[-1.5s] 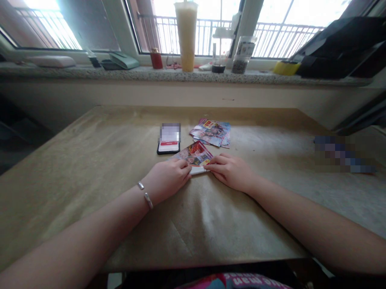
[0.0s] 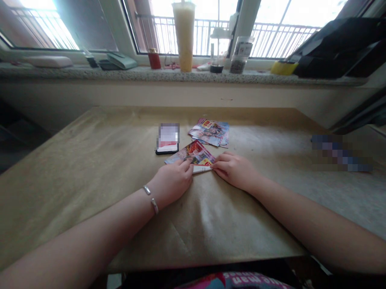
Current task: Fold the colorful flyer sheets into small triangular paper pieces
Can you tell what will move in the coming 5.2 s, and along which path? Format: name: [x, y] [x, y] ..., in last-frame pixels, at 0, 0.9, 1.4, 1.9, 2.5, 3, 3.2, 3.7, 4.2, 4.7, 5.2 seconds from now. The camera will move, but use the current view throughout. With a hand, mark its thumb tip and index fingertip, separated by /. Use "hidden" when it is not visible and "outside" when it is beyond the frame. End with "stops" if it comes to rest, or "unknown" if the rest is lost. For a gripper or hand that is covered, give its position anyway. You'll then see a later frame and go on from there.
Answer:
left hand: [191, 176]/[194, 168] [192, 175]/[199, 168] [196, 177]/[201, 168] [198, 177]/[204, 168] [198, 180]/[206, 170] stops
right hand: [214, 169]/[213, 171] [217, 169]/[216, 171] [217, 169]/[215, 171] [215, 171]/[207, 172] [218, 172]/[209, 173] [224, 170]/[216, 172] [226, 169]/[218, 171] [233, 166]/[224, 171] [236, 165]/[226, 171] [231, 164]/[223, 167] [220, 172]/[207, 173]

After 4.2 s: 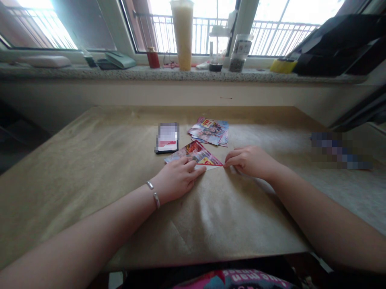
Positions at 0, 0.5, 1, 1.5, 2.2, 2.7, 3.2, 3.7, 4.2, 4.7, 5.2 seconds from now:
left hand: [198, 178]/[206, 169] [198, 178]/[206, 169] [198, 177]/[206, 168] [199, 177]/[208, 170] [195, 177]/[202, 174] [189, 174]/[198, 176] [183, 178]/[196, 178] [181, 176]/[190, 180] [175, 175]/[184, 183] [172, 175]/[178, 185] [189, 177]/[198, 174]
right hand: [235, 163]/[225, 169] [230, 162]/[222, 165] [219, 170]/[207, 171] [217, 170]/[207, 172] [219, 170]/[208, 172] [219, 170]/[208, 172] [219, 170]/[208, 172] [219, 170]/[208, 172] [220, 170]/[208, 172] [221, 170]/[209, 172] [216, 173]/[204, 174]

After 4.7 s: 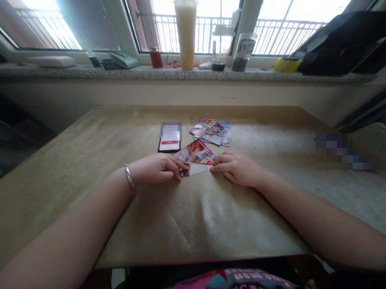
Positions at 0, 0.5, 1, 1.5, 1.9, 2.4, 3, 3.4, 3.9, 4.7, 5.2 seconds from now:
colorful folded flyer sheet: [197, 157] [198, 155] [198, 157] [198, 158] [200, 156] [209, 161] [213, 152] [209, 154] [207, 157] stops
left hand: [174, 174]/[180, 184] [191, 176]/[200, 173] [179, 175]/[188, 182] [182, 170]/[185, 176] [190, 174]/[200, 168] [190, 175]/[207, 177] [190, 172]/[203, 165] [193, 175]/[205, 163] [196, 178]/[204, 167] [195, 178]/[202, 170] [196, 172]/[201, 168]
right hand: [222, 169]/[211, 172] [218, 172]/[205, 173] [223, 167]/[216, 172] [226, 160]/[221, 165] [221, 158]/[214, 154] [220, 156]/[213, 147] [226, 151]/[227, 142] [226, 151]/[219, 142] [218, 160]/[214, 159] [218, 173]/[214, 176] [216, 174]/[213, 175]

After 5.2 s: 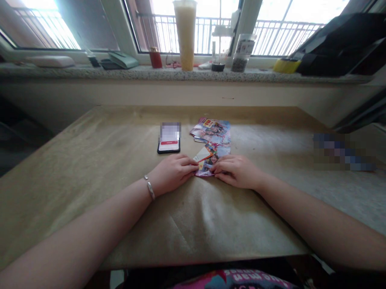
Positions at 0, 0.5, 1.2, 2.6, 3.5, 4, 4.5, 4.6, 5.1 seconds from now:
colorful folded flyer sheet: [209, 160] [213, 159] [216, 160] [217, 161] [215, 161] stops
left hand: [197, 173]/[201, 169] [194, 174]/[204, 169] [192, 179]/[205, 167] [197, 183]/[208, 174] [197, 182]/[207, 176] [197, 180]/[207, 176] [198, 180]/[208, 175] [198, 179]/[208, 175] [193, 178]/[203, 178]
right hand: [217, 175]/[214, 176] [218, 167]/[222, 171] [222, 159]/[224, 163] [225, 158]/[225, 158] [209, 167]/[214, 167] stops

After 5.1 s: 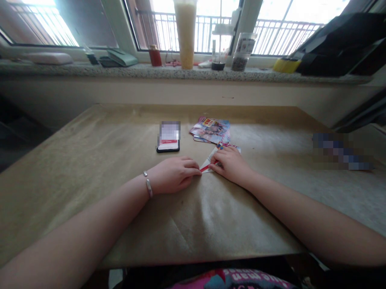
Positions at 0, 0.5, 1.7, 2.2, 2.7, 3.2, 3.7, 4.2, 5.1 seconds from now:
left hand: [192, 177]/[202, 176] [186, 177]/[199, 180] [194, 178]/[204, 174] [194, 176]/[203, 174] [195, 174]/[199, 173] [196, 174]/[204, 172] [195, 172]/[200, 172] [190, 166]/[191, 166] [187, 167]/[186, 167]
right hand: [209, 166]/[213, 165] [209, 166]/[213, 165] [210, 173]/[204, 173] [215, 174]/[209, 173] [214, 171]/[210, 173] [212, 172]/[207, 171] [220, 170]/[215, 171] [214, 169]/[211, 170] [216, 170]/[211, 171]

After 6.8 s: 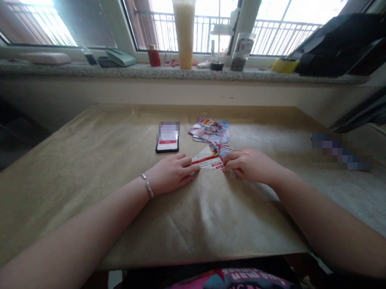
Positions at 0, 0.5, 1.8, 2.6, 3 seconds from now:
colorful folded flyer sheet: [211, 157] [212, 158] [212, 157] [209, 161] [205, 164]
left hand: [194, 177]/[200, 169] [194, 176]/[199, 169] [182, 168]/[189, 170] [181, 166]/[190, 165] [189, 174]/[198, 169]
right hand: [232, 168]/[223, 173] [238, 167]/[229, 175] [228, 168]/[222, 172] [221, 170]/[216, 160] [221, 160]/[212, 159]

